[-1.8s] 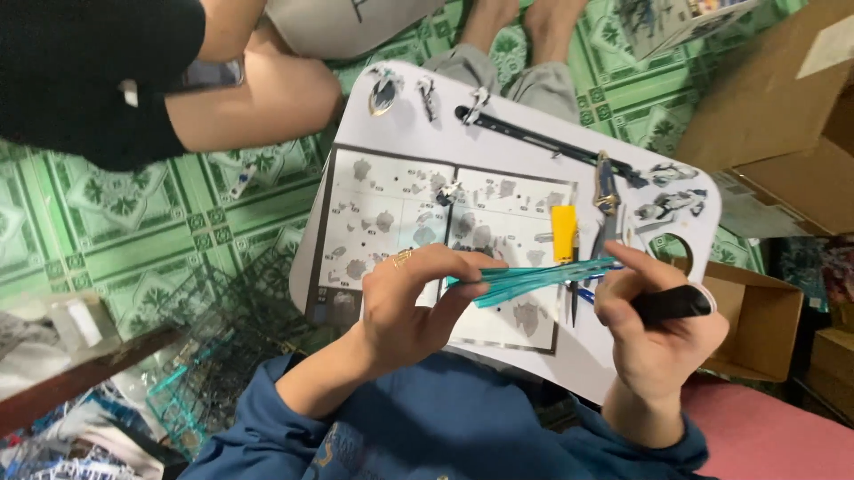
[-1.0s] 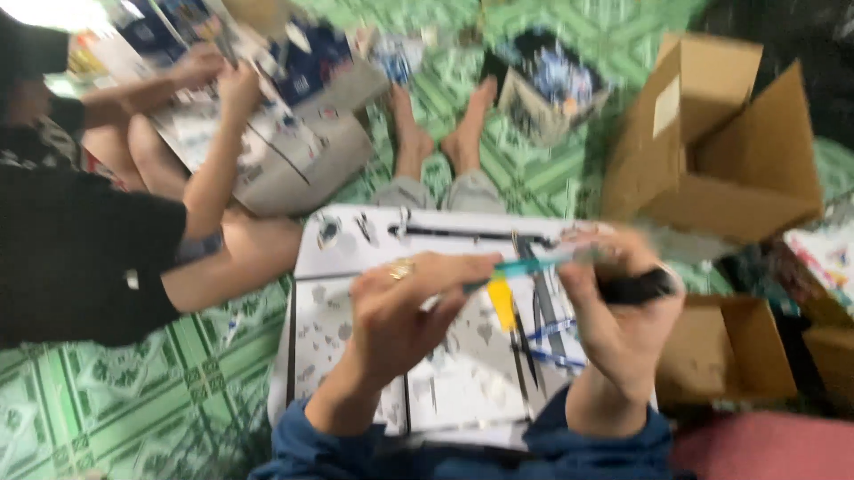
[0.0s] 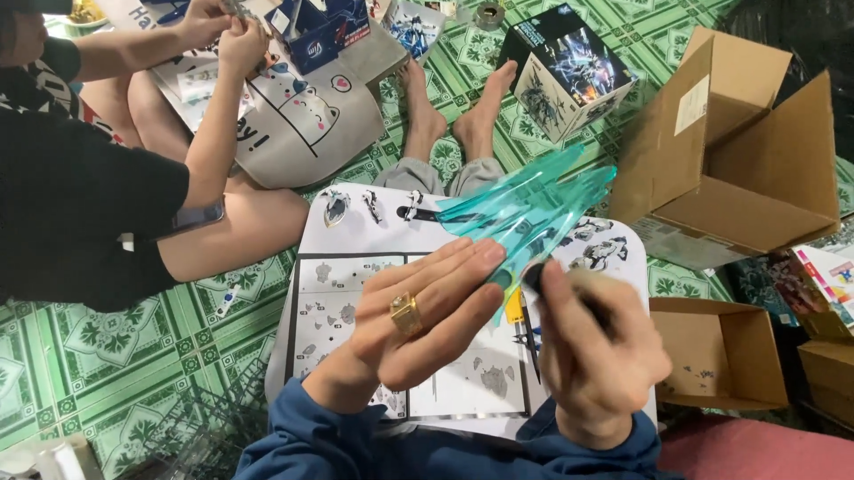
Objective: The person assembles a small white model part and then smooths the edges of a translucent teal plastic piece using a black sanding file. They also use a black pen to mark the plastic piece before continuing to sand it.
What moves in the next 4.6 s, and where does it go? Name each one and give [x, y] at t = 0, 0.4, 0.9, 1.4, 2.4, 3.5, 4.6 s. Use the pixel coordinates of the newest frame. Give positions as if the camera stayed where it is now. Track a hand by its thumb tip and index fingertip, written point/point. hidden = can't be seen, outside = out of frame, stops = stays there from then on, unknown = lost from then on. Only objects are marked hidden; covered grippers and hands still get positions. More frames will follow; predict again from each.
black sanding file: [567, 293] [551, 296] [548, 269] [546, 270] [554, 263] [549, 289] [560, 264]
left hand: [488, 287]/[495, 274] [479, 279]/[494, 268] [477, 276]/[491, 262] [470, 282]/[487, 269] [478, 275]/[489, 263] stops
right hand: [552, 270]/[562, 253] [544, 270]/[548, 257] [545, 261]/[552, 238] [540, 278]/[544, 260] [538, 265]/[547, 241] [540, 269]/[550, 251] [543, 262]/[554, 243]

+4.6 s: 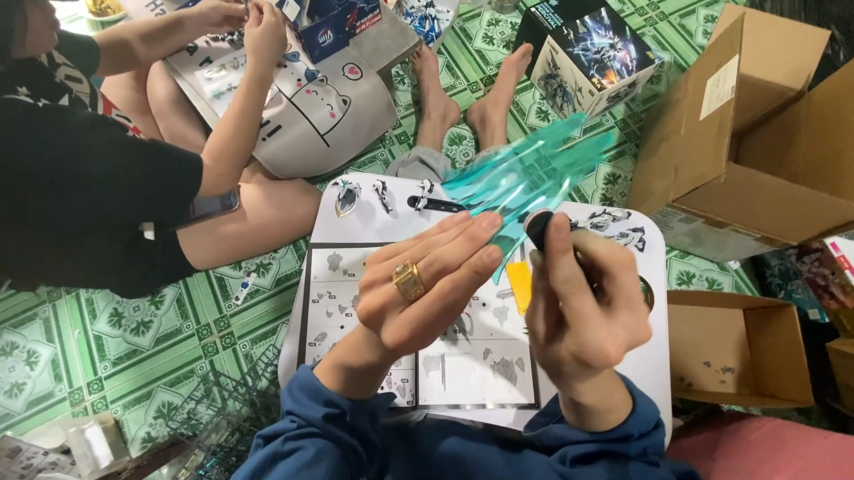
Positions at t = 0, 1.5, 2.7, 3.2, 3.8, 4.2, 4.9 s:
translucent teal plastic piece: [523, 183] [568, 284] [536, 212] [519, 203] [534, 218] [542, 222] [564, 211]
black sanding file: [563, 248] [693, 244] [569, 235] [568, 230] [640, 232] [660, 232] [690, 237]
left hand: [480, 259]/[489, 240] [501, 280]/[495, 272] [493, 250]/[487, 247] [485, 253]/[487, 244] [465, 223]/[448, 205] [473, 229]/[454, 209] [529, 295]/[539, 242]
right hand: [547, 246]/[557, 226] [630, 250]/[624, 249] [563, 243]/[569, 210] [553, 244]/[557, 219] [600, 220]/[601, 216] [610, 226]/[603, 236] [638, 224]/[624, 227]

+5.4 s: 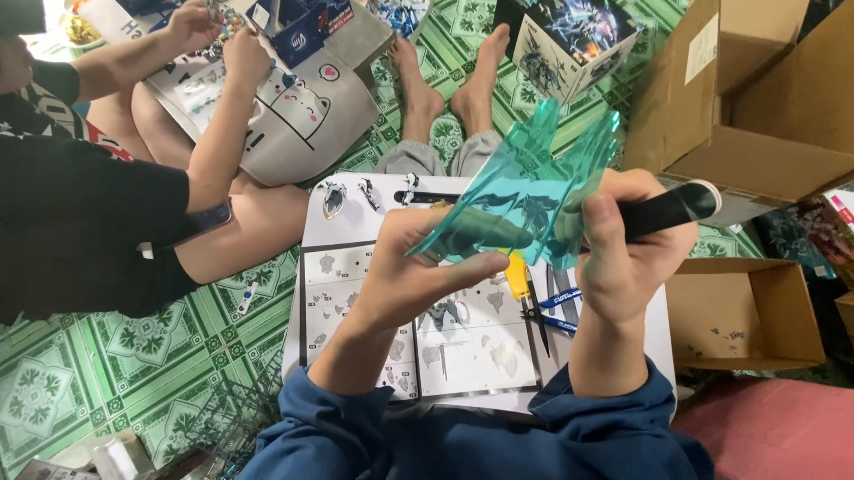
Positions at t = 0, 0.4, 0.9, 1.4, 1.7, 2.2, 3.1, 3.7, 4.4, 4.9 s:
translucent teal plastic piece: [523, 197] [541, 188] [486, 256] [483, 282] [483, 282] [481, 283] [500, 285] [499, 285] [481, 260] [501, 240]
black sanding file: [654, 213] [674, 209] [598, 240] [594, 270] [598, 267] [597, 267] [619, 253] [617, 259] [614, 262] [624, 264]
left hand: [502, 266]/[508, 235] [489, 265]/[484, 269] [454, 266]/[479, 212] [472, 302]/[498, 244] [475, 299]/[498, 247] [475, 295]/[495, 245] [477, 274]/[446, 252] [467, 263]/[457, 250] [470, 261]/[462, 240] [473, 265]/[462, 248]
right hand: [597, 202]/[586, 213] [617, 192]/[604, 204] [549, 242]/[549, 242] [544, 274]/[546, 264] [547, 272]/[547, 262] [545, 271]/[545, 262] [553, 258]/[556, 243] [548, 266]/[552, 248] [529, 260]/[536, 241] [536, 258]/[541, 238]

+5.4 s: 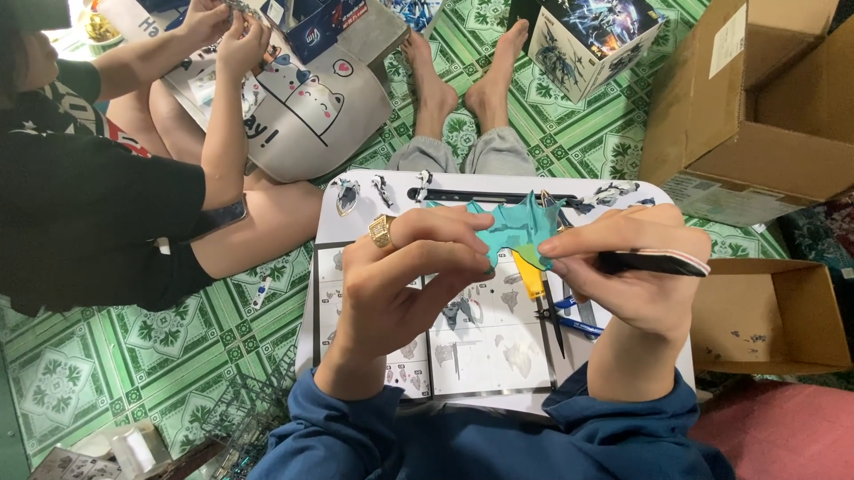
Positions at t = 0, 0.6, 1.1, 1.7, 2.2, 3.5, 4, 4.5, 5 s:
translucent teal plastic piece: [510, 229] [522, 251] [503, 266] [506, 265] [505, 288] [487, 267] stops
black sanding file: [647, 263] [644, 259] [640, 249] [630, 245] [505, 233] [534, 268] stops
dark gray model part: [458, 312] [458, 312] [458, 312] [458, 312] [458, 312] [458, 312] [458, 312] [458, 312] [440, 313]
left hand: [490, 274]/[479, 258] [491, 276]/[476, 255] [488, 286]/[471, 267] [473, 281]/[465, 254] [412, 234]/[396, 218] unknown
right hand: [555, 255]/[555, 240] [565, 261]/[554, 233] [562, 251]/[559, 228] [541, 245]/[542, 227] [493, 250]/[501, 246] [578, 378]/[551, 338] [590, 366]/[566, 335] [466, 328]/[466, 298] [451, 332]/[452, 303]

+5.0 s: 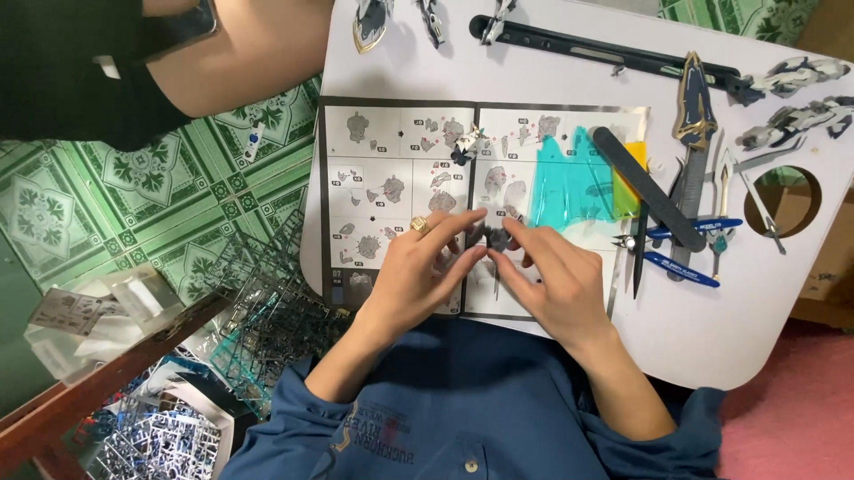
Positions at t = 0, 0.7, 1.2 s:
dark gray model part: [491, 237] [514, 277] [470, 242]
left hand: [482, 252]/[483, 212] [489, 275]/[500, 247] [461, 254]/[462, 231]
right hand: [496, 254]/[508, 219] [527, 275]/[526, 248] [607, 226]/[605, 220]

